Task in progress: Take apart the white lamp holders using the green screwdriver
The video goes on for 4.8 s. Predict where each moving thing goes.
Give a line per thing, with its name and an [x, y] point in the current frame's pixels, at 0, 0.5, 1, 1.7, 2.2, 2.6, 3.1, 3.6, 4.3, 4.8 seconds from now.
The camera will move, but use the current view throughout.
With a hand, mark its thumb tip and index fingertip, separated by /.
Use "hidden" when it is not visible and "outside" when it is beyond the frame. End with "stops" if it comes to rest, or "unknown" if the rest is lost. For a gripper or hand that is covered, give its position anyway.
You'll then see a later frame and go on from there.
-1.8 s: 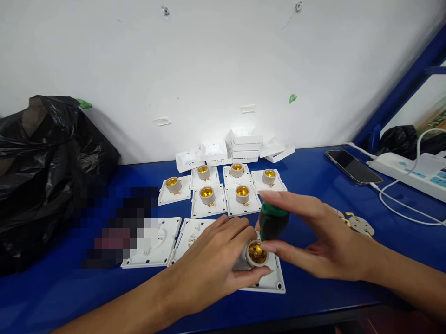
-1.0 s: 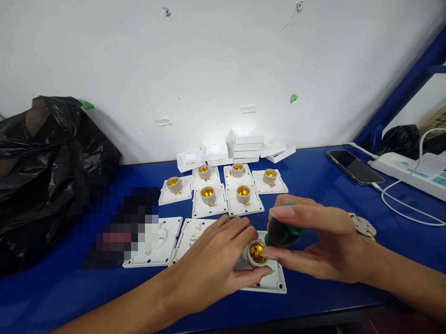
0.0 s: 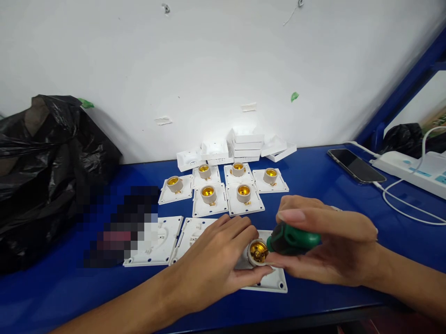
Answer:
green and black screwdriver: [290, 240] [281, 225] [270, 217] [275, 221] stops
left hand: [270, 265]/[255, 253] [268, 267]/[256, 254] [270, 267]/[264, 246] [271, 270]/[255, 254] [271, 270]/[254, 254] [271, 271]/[254, 255] [271, 271]/[256, 255] [270, 270]/[254, 254] [271, 270]/[256, 255] [271, 268]/[260, 250]
right hand: [272, 260]/[270, 209] [266, 251]/[275, 193] [271, 243]/[264, 182] [269, 248]/[273, 195] [270, 250]/[273, 192] [269, 250]/[271, 192] [269, 250]/[272, 193] [268, 250]/[274, 194] [270, 249]/[274, 193] [270, 247]/[277, 189]

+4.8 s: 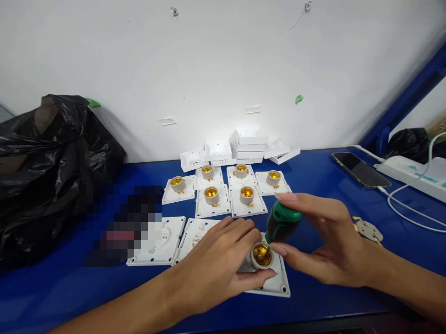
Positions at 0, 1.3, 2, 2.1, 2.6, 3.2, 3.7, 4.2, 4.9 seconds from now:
green and black screwdriver: [282, 224] [291, 220] [280, 215] [281, 217] [288, 224] [285, 227] [281, 227] [283, 229] [287, 224]
right hand: [275, 250]/[287, 193] [274, 247]/[303, 192] [276, 242]/[288, 195] [277, 246]/[290, 201] [279, 260]/[292, 206] [276, 256]/[285, 203] [275, 259]/[280, 203] [274, 259]/[283, 203] [275, 258]/[290, 207]

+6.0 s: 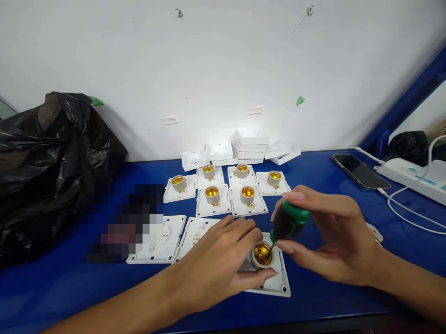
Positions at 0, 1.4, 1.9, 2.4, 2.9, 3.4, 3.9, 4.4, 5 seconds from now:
green and black screwdriver: [288, 223] [287, 224] [288, 225] [291, 227] [286, 227] [294, 231] stops
right hand: [280, 245]/[286, 199] [281, 247]/[288, 200] [281, 249]/[286, 201] [278, 253]/[295, 202] [278, 257]/[290, 202] [278, 256]/[287, 206] stops

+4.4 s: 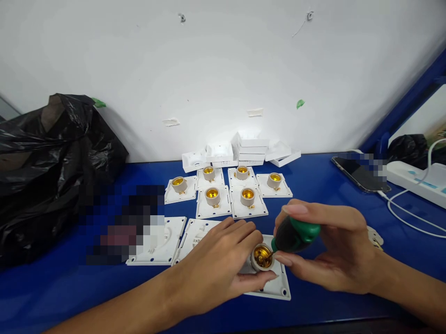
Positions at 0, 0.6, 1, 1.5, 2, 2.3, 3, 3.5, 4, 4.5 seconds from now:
green and black screwdriver: [294, 234] [295, 235] [293, 236] [292, 235] [286, 231] [282, 229] [297, 231] [288, 231] [298, 239] [295, 241]
right hand: [280, 258]/[289, 209] [281, 258]/[289, 210] [282, 260]/[285, 212] [282, 261]/[288, 209] [280, 257]/[292, 207] [275, 259]/[280, 206] [279, 257]/[292, 208] [278, 258]/[284, 212] [277, 263]/[287, 216] [279, 264]/[286, 217]

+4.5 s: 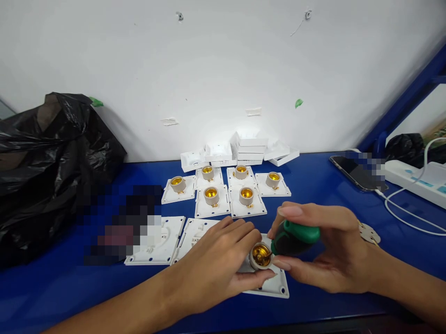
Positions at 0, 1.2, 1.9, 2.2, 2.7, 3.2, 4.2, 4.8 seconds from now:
green and black screwdriver: [293, 238] [291, 239] [290, 240] [290, 240] [289, 243] [286, 243] [282, 241] [280, 238]
left hand: [274, 272]/[264, 254] [273, 272]/[265, 253] [274, 271]/[265, 255] [275, 270]/[264, 256] [273, 275]/[260, 260] [271, 274]/[259, 262] [269, 276]/[254, 270] [269, 272]/[255, 268]
right hand: [277, 262]/[283, 215] [279, 260]/[282, 210] [278, 263]/[278, 212] [278, 260]/[273, 212] [276, 266]/[264, 216] [273, 265]/[262, 215] [273, 266]/[267, 211] [273, 260]/[263, 209]

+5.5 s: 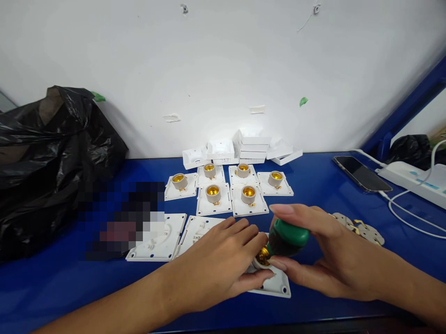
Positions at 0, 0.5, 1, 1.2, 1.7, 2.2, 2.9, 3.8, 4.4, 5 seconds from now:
green and black screwdriver: [286, 238] [288, 239] [287, 236] [287, 236] [290, 239] [290, 240] [290, 238] [290, 238] [291, 235] [288, 227]
left hand: [271, 275]/[255, 271] [271, 274]/[257, 268] [271, 275]/[257, 265] [270, 275]/[257, 264] [271, 272]/[256, 267] [269, 273]/[256, 269] [271, 276]/[259, 264] [272, 275]/[259, 263] [272, 278]/[262, 256] [275, 275]/[267, 254]
right hand: [277, 259]/[271, 207] [277, 263]/[272, 205] [277, 259]/[270, 207] [277, 259]/[266, 209] [278, 263]/[274, 207] [279, 261]/[272, 208] [278, 260]/[274, 203] [279, 260]/[273, 206] [284, 257]/[281, 204] [280, 252]/[286, 196]

